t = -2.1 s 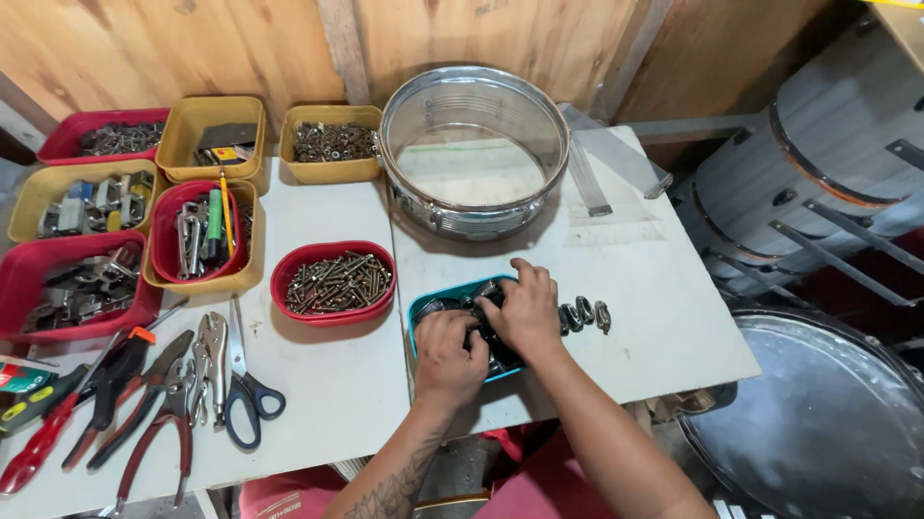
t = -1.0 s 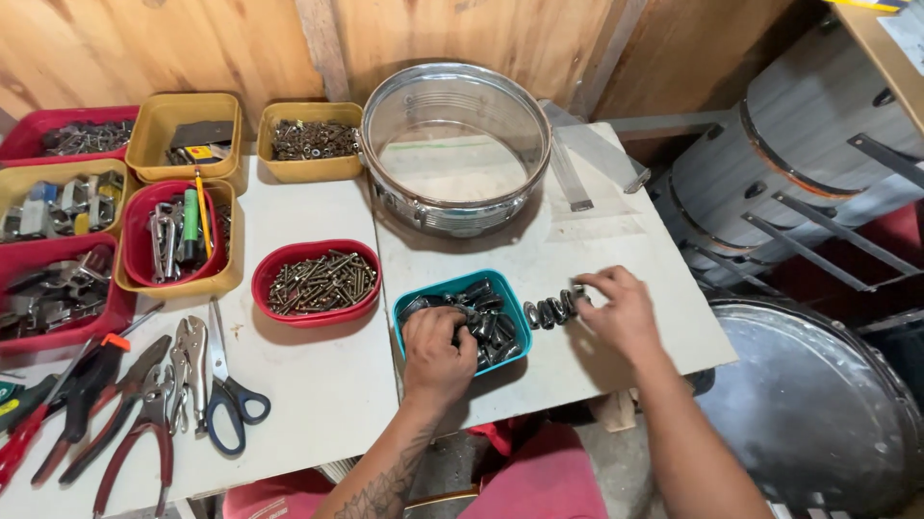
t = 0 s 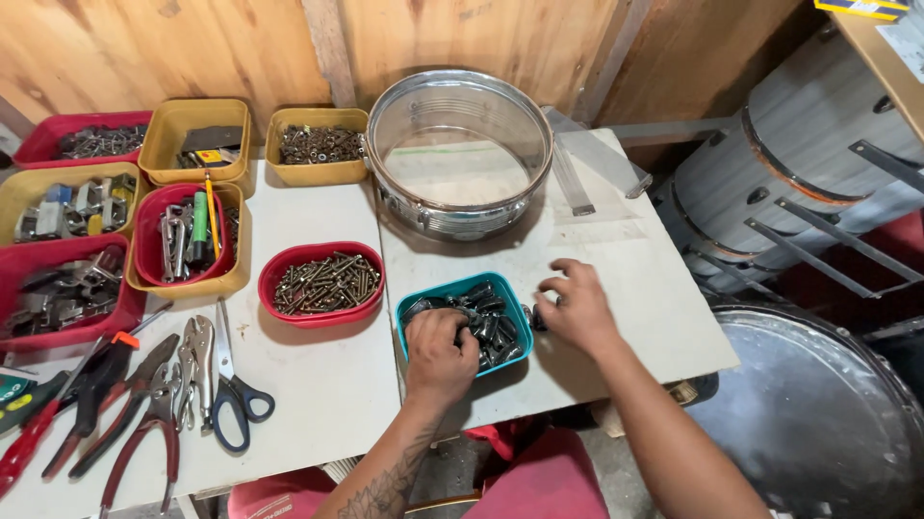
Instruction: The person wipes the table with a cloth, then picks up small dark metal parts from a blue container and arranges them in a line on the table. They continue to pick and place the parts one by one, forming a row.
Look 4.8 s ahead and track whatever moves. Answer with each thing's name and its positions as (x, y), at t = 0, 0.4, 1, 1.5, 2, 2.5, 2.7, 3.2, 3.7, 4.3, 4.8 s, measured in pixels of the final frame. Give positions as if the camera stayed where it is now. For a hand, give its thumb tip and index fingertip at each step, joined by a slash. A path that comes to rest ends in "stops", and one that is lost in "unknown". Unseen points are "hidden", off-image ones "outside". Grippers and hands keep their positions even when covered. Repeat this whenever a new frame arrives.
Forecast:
dark chrome drum lug: hidden hidden (475, 292) (483, 275) (637, 313) (619, 312) (609, 312) stops
dark chrome drum lug: hidden hidden hidden hidden hidden hidden hidden (489, 328) (487, 330) (491, 334) (476, 349)
right hand: (539, 297)/(544, 288) (479, 297)/(494, 287) (470, 300)/(475, 287) (478, 286)/(488, 263) (634, 321)/(629, 307) (578, 308)/(576, 288) (502, 314)/(502, 286) (488, 341)/(487, 320) (497, 340)/(501, 317) (506, 338)/(497, 321) (481, 350)/(472, 340)

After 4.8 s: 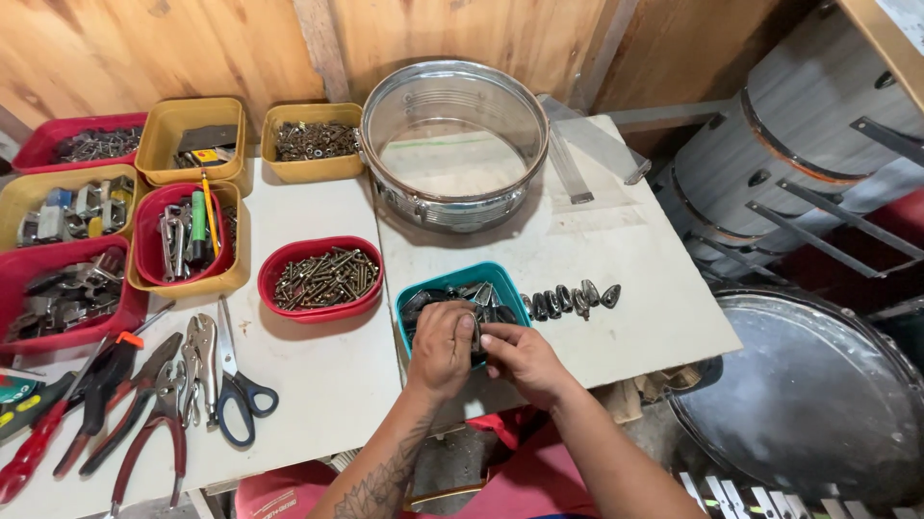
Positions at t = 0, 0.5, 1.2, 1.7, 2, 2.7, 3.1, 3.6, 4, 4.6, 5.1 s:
dark chrome drum lug: (478, 337) (480, 345) (481, 349) (473, 348) (473, 347) (479, 355) (486, 352) (638, 300) (619, 285) stops
right hand: (484, 339)/(474, 329) (489, 333)/(483, 338) (491, 330)/(480, 329) (489, 337)/(483, 337) (489, 338)/(484, 340) (489, 343)/(474, 345) (496, 347)/(489, 333) (631, 306)/(646, 297) (615, 284)/(625, 280) (485, 285)/(483, 287) (489, 337)/(492, 307)

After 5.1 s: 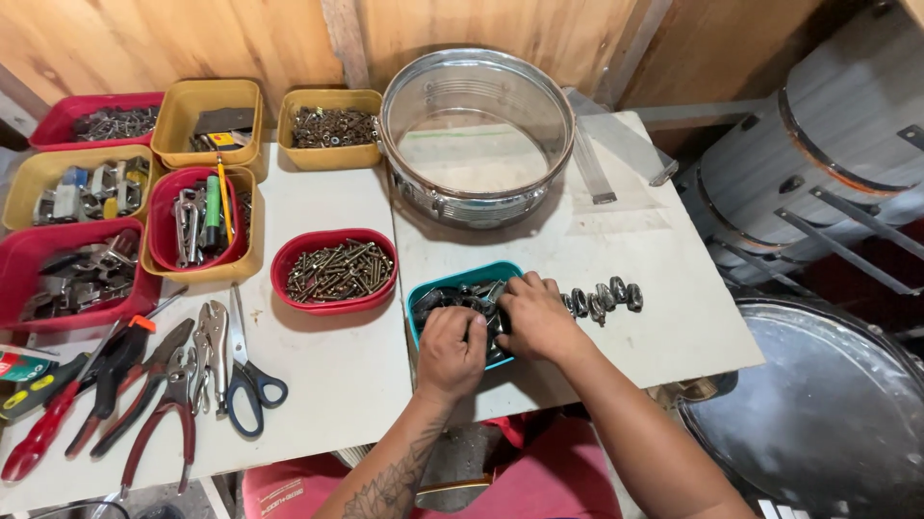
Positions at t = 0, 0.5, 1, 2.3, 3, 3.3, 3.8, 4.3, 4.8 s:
teal plastic container: (471, 317) (473, 320) (476, 318) (481, 319) (479, 320) (481, 325) (486, 329) stops
dark chrome drum lug: hidden (504, 317) (511, 333) (645, 296) stops
dark chrome drum lug: hidden hidden hidden hidden hidden hidden (534, 342) (649, 313) (676, 316)
left hand: (478, 314)/(481, 322) (488, 327)/(487, 313) (501, 341)/(500, 319) (485, 330)/(488, 316) stops
right hand: (500, 341)/(505, 310) (496, 329)/(501, 302) (508, 344)/(507, 316) (626, 321)/(631, 312) (520, 324)/(525, 305) (522, 334)/(530, 314) (534, 353)/(529, 337) (636, 330)/(637, 302) (668, 321)/(664, 312)

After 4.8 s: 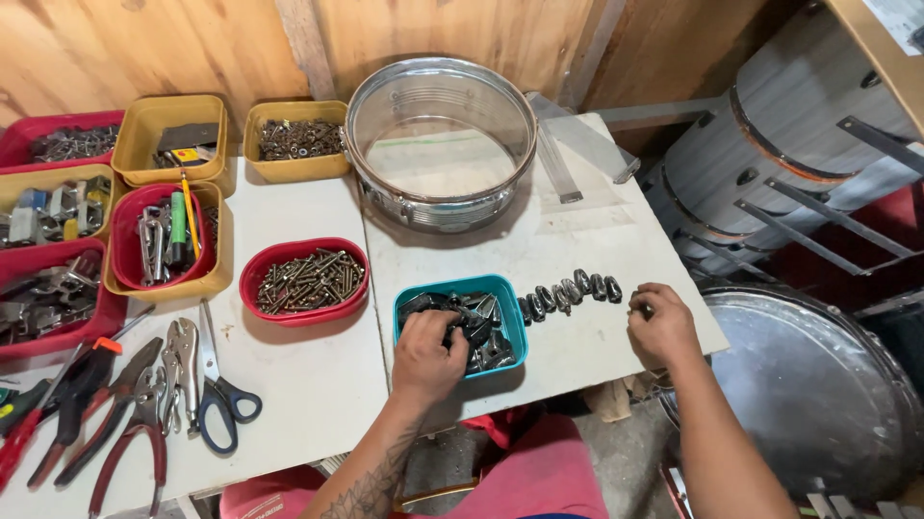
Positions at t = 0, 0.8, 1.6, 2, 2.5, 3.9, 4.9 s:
dark chrome drum lug: (642, 307) (622, 289) stops
dark chrome drum lug: hidden hidden hidden hidden (471, 305) (667, 309) (651, 303)
right hand: (636, 313)/(632, 304) (512, 317)/(502, 311) (492, 317)/(485, 311) (514, 304)/(506, 295) (483, 310)/(480, 310) (670, 297)/(670, 285) (584, 301)/(581, 288)

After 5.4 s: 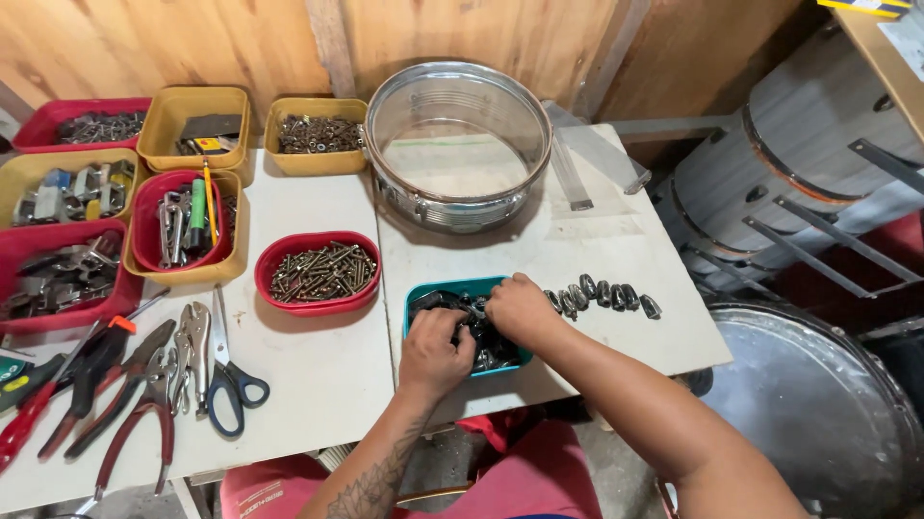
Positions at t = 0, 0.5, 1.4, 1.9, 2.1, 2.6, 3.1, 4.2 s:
dark chrome drum lug: hidden (487, 305) (484, 316) (483, 322) (484, 326) (664, 330) (683, 329) (655, 296)
left hand: (464, 328)/(466, 316) (463, 327)/(465, 316) (490, 334)/(475, 312) (484, 339)/(476, 315) (486, 343)/(481, 318) (487, 337)/(477, 313) (483, 334)/(476, 312) (470, 325)/(470, 314)
right hand: (493, 309)/(497, 315) (500, 314)/(501, 311) (497, 319)/(487, 300) (494, 323)/(484, 307) (494, 329)/(488, 308) (665, 334)/(673, 316) (678, 335)/(683, 317) (509, 333)/(510, 315)

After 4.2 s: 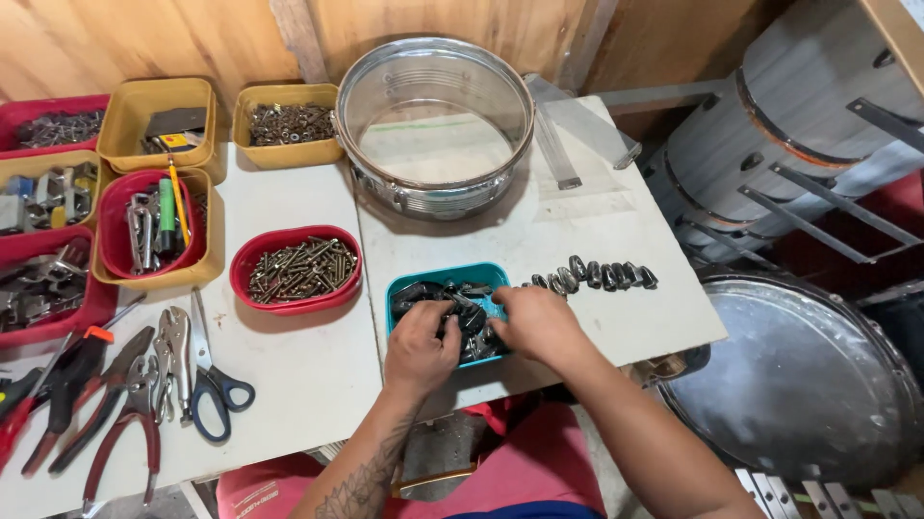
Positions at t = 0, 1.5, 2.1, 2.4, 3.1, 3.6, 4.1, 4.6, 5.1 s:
teal plastic container: (452, 316) (451, 316) (453, 313) (454, 313) (449, 316) (446, 327) (432, 341) stops
dark chrome drum lug: hidden (580, 302) (665, 275) stops
dark chrome drum lug: hidden hidden hidden hidden hidden (490, 346) (490, 340) (556, 351) (638, 335)
left hand: (453, 318)/(453, 305) (453, 321)/(453, 309) (455, 318)/(454, 305) (455, 317)/(455, 305) (454, 316)/(452, 304) (445, 332)/(442, 319) (411, 345)/(404, 326) stops
right hand: (495, 323)/(496, 304) (591, 306)/(590, 287) (669, 279)/(676, 275) (655, 269)/(664, 262) (491, 346)/(497, 331) (492, 358)/(499, 343) (498, 355)/(496, 336) (549, 362)/(547, 345) (636, 345)/(632, 318)

